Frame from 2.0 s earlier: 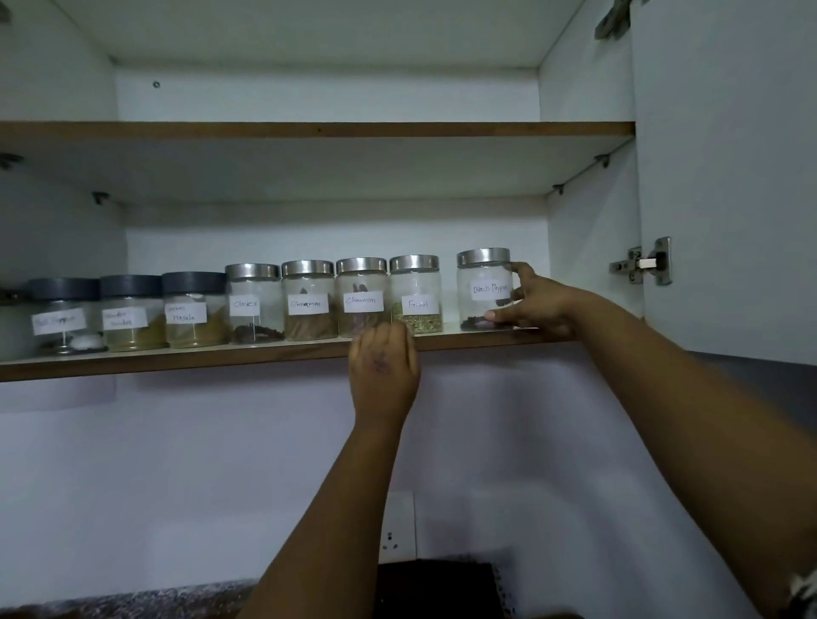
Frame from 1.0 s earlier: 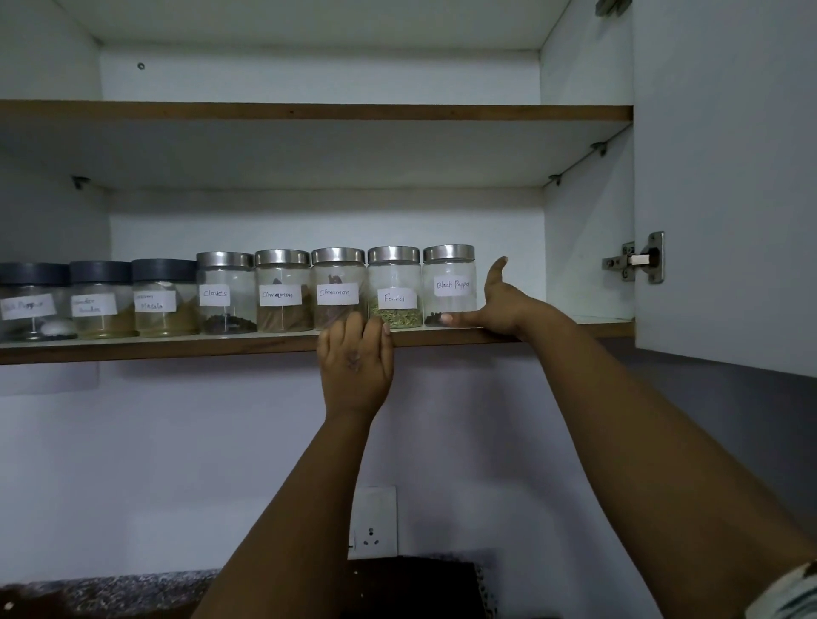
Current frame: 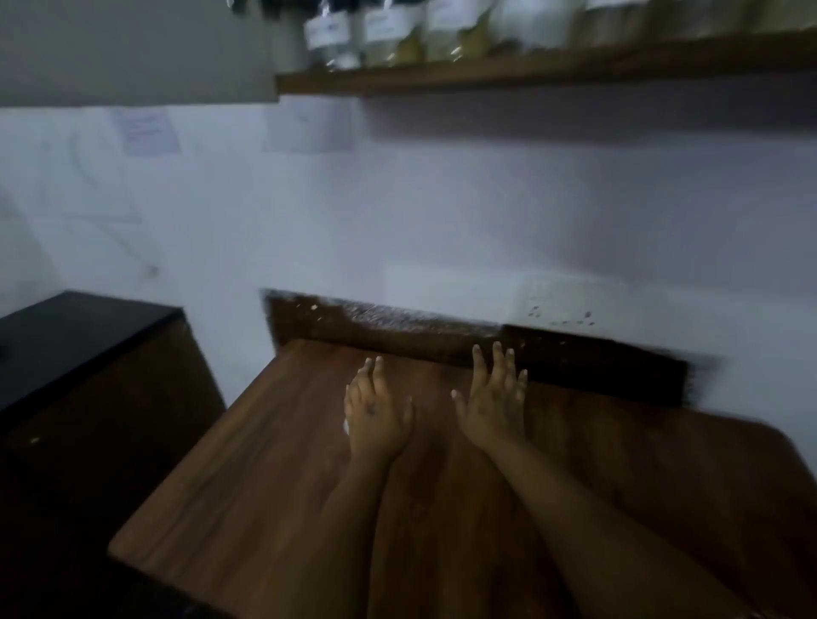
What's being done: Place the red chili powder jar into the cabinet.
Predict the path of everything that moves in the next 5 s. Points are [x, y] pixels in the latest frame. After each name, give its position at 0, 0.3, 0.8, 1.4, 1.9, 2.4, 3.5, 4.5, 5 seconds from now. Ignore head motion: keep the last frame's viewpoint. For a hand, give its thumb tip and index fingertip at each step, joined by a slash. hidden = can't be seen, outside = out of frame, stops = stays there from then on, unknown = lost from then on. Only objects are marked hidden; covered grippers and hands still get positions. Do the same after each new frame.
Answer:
red chili powder jar: [359, 424] [359, 424] [356, 447] [471, 382] [568, 348] [699, 315] outside outside outside
left hand: [411, 401]/[379, 367] [316, 435]/[287, 396] [339, 427]/[317, 390] [455, 404]/[450, 381] [556, 388]/[553, 349] [737, 384]/[680, 274] outside outside outside
right hand: [453, 388]/[479, 344] [330, 453]/[367, 387] [336, 433]/[360, 407] [450, 336]/[470, 346] [552, 314]/[573, 316] [740, 262]/[721, 269] outside outside outside

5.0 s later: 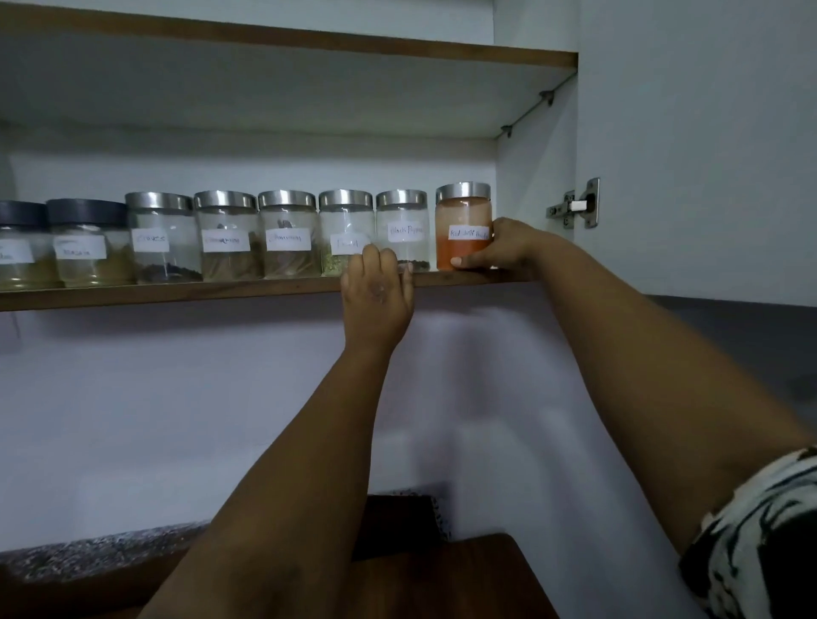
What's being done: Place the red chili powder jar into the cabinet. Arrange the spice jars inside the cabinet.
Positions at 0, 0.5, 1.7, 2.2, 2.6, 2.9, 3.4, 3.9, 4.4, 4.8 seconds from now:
pepper jar with grey lid: outside outside outside outside outside outside outside [45, 260] [55, 261] [43, 261]
coriander powder jar with grey lid: [23, 246] [23, 246] [23, 246] [23, 246] [23, 246] [23, 246] outside outside outside outside
left hand: [400, 265]/[386, 264] [402, 266]/[386, 270] [405, 267]/[389, 277] [394, 272]/[387, 273] [220, 217]/[220, 198] outside outside [3, 223]/[13, 212] [30, 235]/[31, 218] [49, 224]/[61, 207]
right hand: [448, 268]/[462, 248] [459, 264]/[473, 255] [446, 265]/[473, 252] [441, 249]/[487, 215] [246, 228]/[269, 194] [65, 204]/[82, 178] outside [57, 224]/[50, 213] [70, 225]/[56, 218] [26, 207]/[25, 180]

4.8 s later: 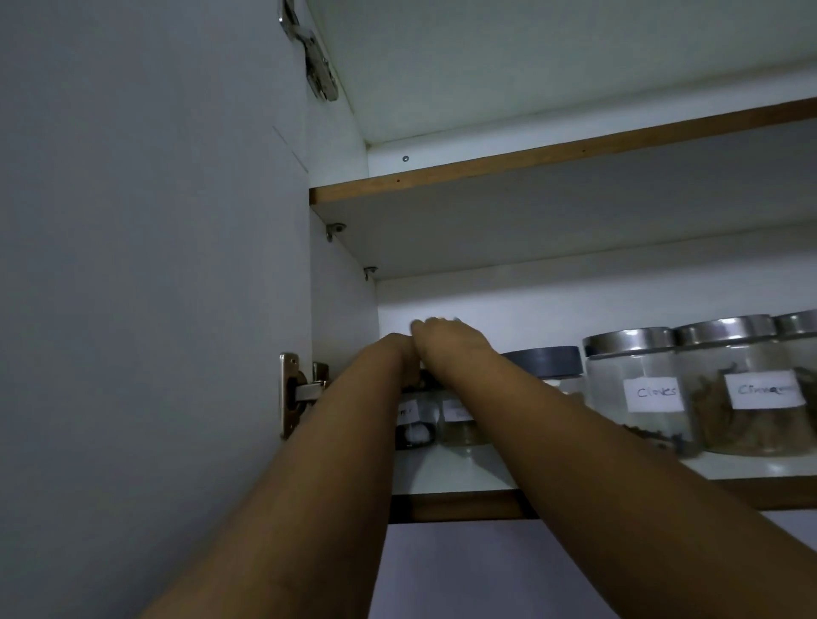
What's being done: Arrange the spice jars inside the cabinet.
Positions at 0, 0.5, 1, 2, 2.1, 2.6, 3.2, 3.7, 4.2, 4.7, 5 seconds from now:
pepper jar with grey lid: [415, 415] [407, 409] [399, 404] stops
garam masala jar with grey lid: [549, 370] [549, 370] [545, 403] [530, 400] [531, 399] [530, 401] [525, 389] stops
cloves jar with steel lid: [638, 389] [638, 389] [625, 396] [589, 393] [591, 393] stops
cinnamon jar with steel lid: [742, 385] [742, 385] [742, 385] [742, 385] [742, 385] [742, 385] [742, 385] [742, 385] [743, 386] [689, 384] [678, 385]
cinnamon jar with steel lid: [802, 364] [802, 364] [802, 364] [802, 364] [802, 364] [802, 364] [802, 364] [802, 364] [793, 381] [736, 385] [737, 381]
left hand: [427, 373]/[425, 353] [586, 304]/[546, 338] [557, 364]/[542, 356] [544, 379]/[535, 364] [543, 376]/[537, 364] [539, 365]/[536, 360] [540, 339]/[535, 331] [788, 309]/[729, 304] [737, 337]/[734, 325] [658, 345]/[676, 340] [662, 350]/[665, 337]
right hand: [435, 357]/[424, 329] [606, 300]/[629, 290] [586, 346]/[611, 341] [588, 350]/[588, 340] [584, 350]/[586, 344] [567, 353]/[579, 351] [563, 343]/[541, 294] outside/[805, 261] [781, 323]/[758, 320] [688, 336]/[690, 336] [708, 336]/[721, 328]

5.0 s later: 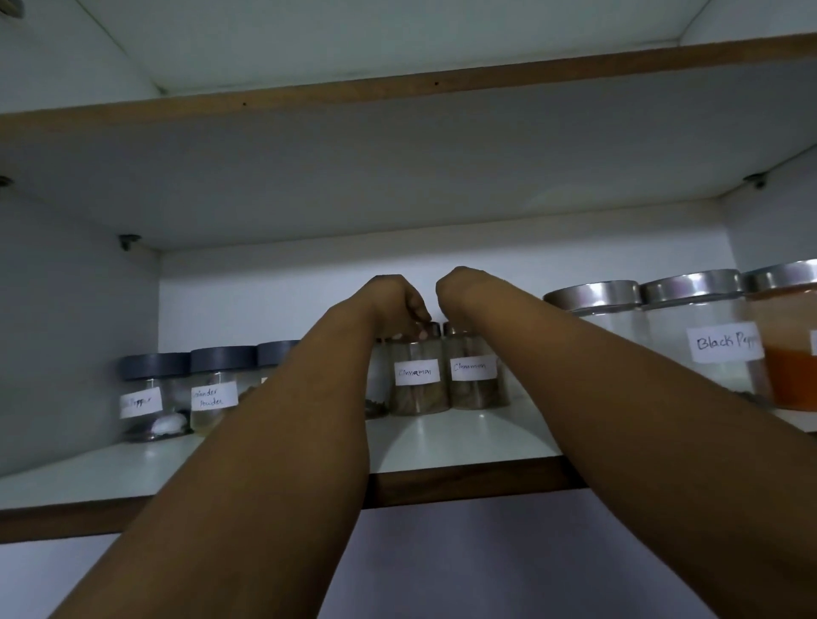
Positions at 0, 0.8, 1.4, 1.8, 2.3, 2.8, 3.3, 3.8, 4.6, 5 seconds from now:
black pepper jar with steel lid: [706, 332] [706, 332] [706, 332] [709, 347] [659, 349] [616, 354] [609, 356] stops
red chili powder jar: [788, 336] [788, 336] [788, 336] [788, 336] [788, 336] [788, 336] [788, 336] [788, 336] [777, 337] [676, 342]
fennel jar with steel lid: [600, 306] [600, 306] [600, 306] [605, 359] [576, 357] [543, 359] [546, 358] [582, 357] stops
left hand: [419, 335]/[428, 321] [420, 337]/[421, 314] [492, 227]/[489, 197] [643, 300]/[603, 283] [588, 320]/[573, 303] [551, 324]/[541, 311] [551, 315]/[539, 306] [577, 279]/[574, 278] outside/[815, 434] outside/[802, 421]
right hand: [462, 320]/[466, 313] [470, 323]/[470, 314] [567, 179]/[558, 165] [669, 274]/[678, 276] [619, 305]/[638, 303] [593, 310]/[608, 310] [597, 315]/[584, 309] [602, 242]/[587, 216] [749, 279]/[735, 271] [681, 303]/[663, 297]

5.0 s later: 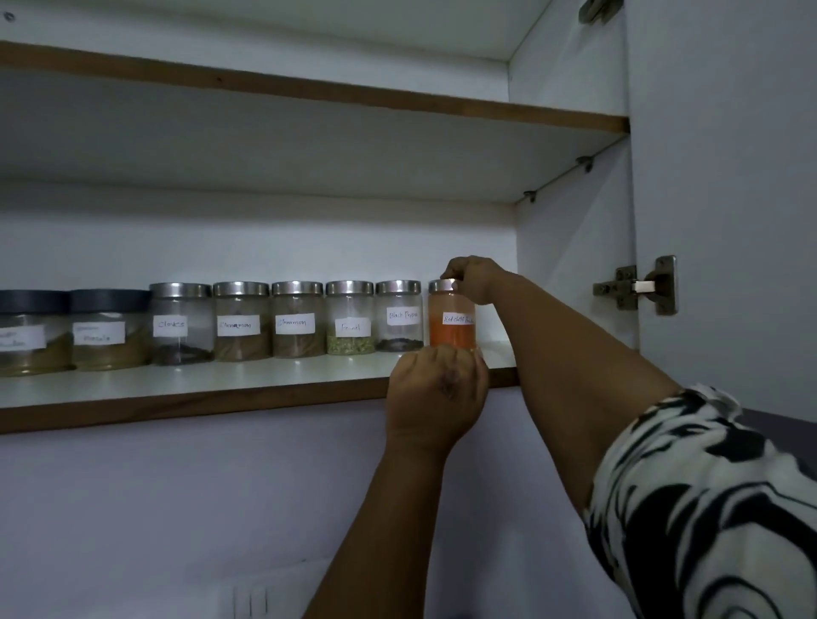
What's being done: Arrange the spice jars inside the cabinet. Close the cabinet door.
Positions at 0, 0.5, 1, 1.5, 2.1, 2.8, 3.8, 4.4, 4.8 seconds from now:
wooden cabinet door with white inside: [728, 198] [728, 198] [728, 198] [728, 198] [728, 198] hidden [628, 45] [510, 120] [519, 13]
left hand: [473, 351]/[457, 368] [469, 349]/[454, 371] [469, 349]/[455, 370] [458, 369]/[456, 395] outside unknown
right hand: [454, 285]/[448, 280] [444, 288]/[438, 280] [480, 271]/[466, 246] [462, 288]/[459, 270] unknown

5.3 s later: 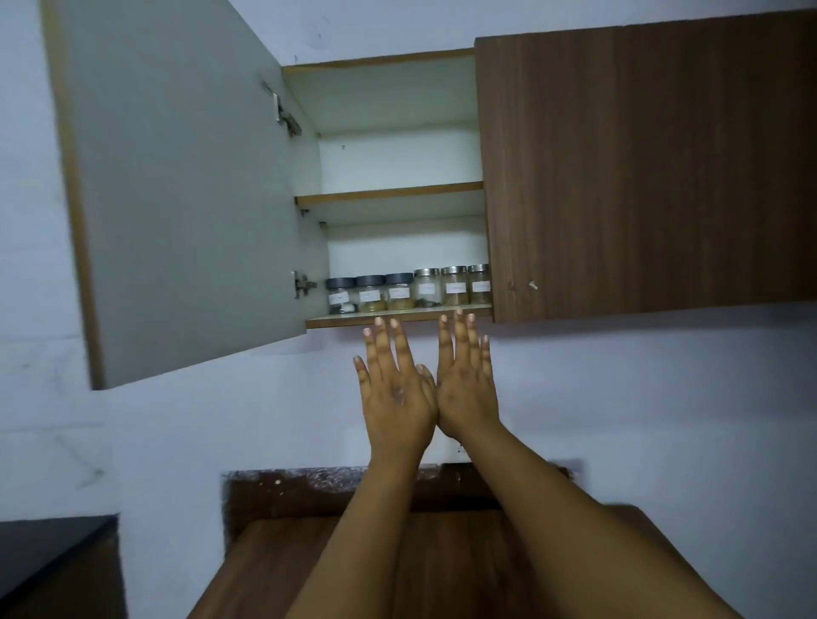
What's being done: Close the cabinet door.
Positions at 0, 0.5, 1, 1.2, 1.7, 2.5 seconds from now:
wooden cabinet door with white inside: [185, 191] [185, 191] [163, 140] [262, 171] [368, 197] [373, 204]
left hand: [415, 372]/[391, 327] [117, 324]/[66, 263] [122, 317]/[147, 348] [274, 327]/[289, 320] [473, 337]/[468, 310] [459, 339]/[464, 306]
right hand: [426, 359]/[450, 316] [134, 360]/[146, 281] [147, 343]/[160, 279] [291, 335]/[308, 280] [478, 331]/[479, 295] [499, 317]/[504, 290]

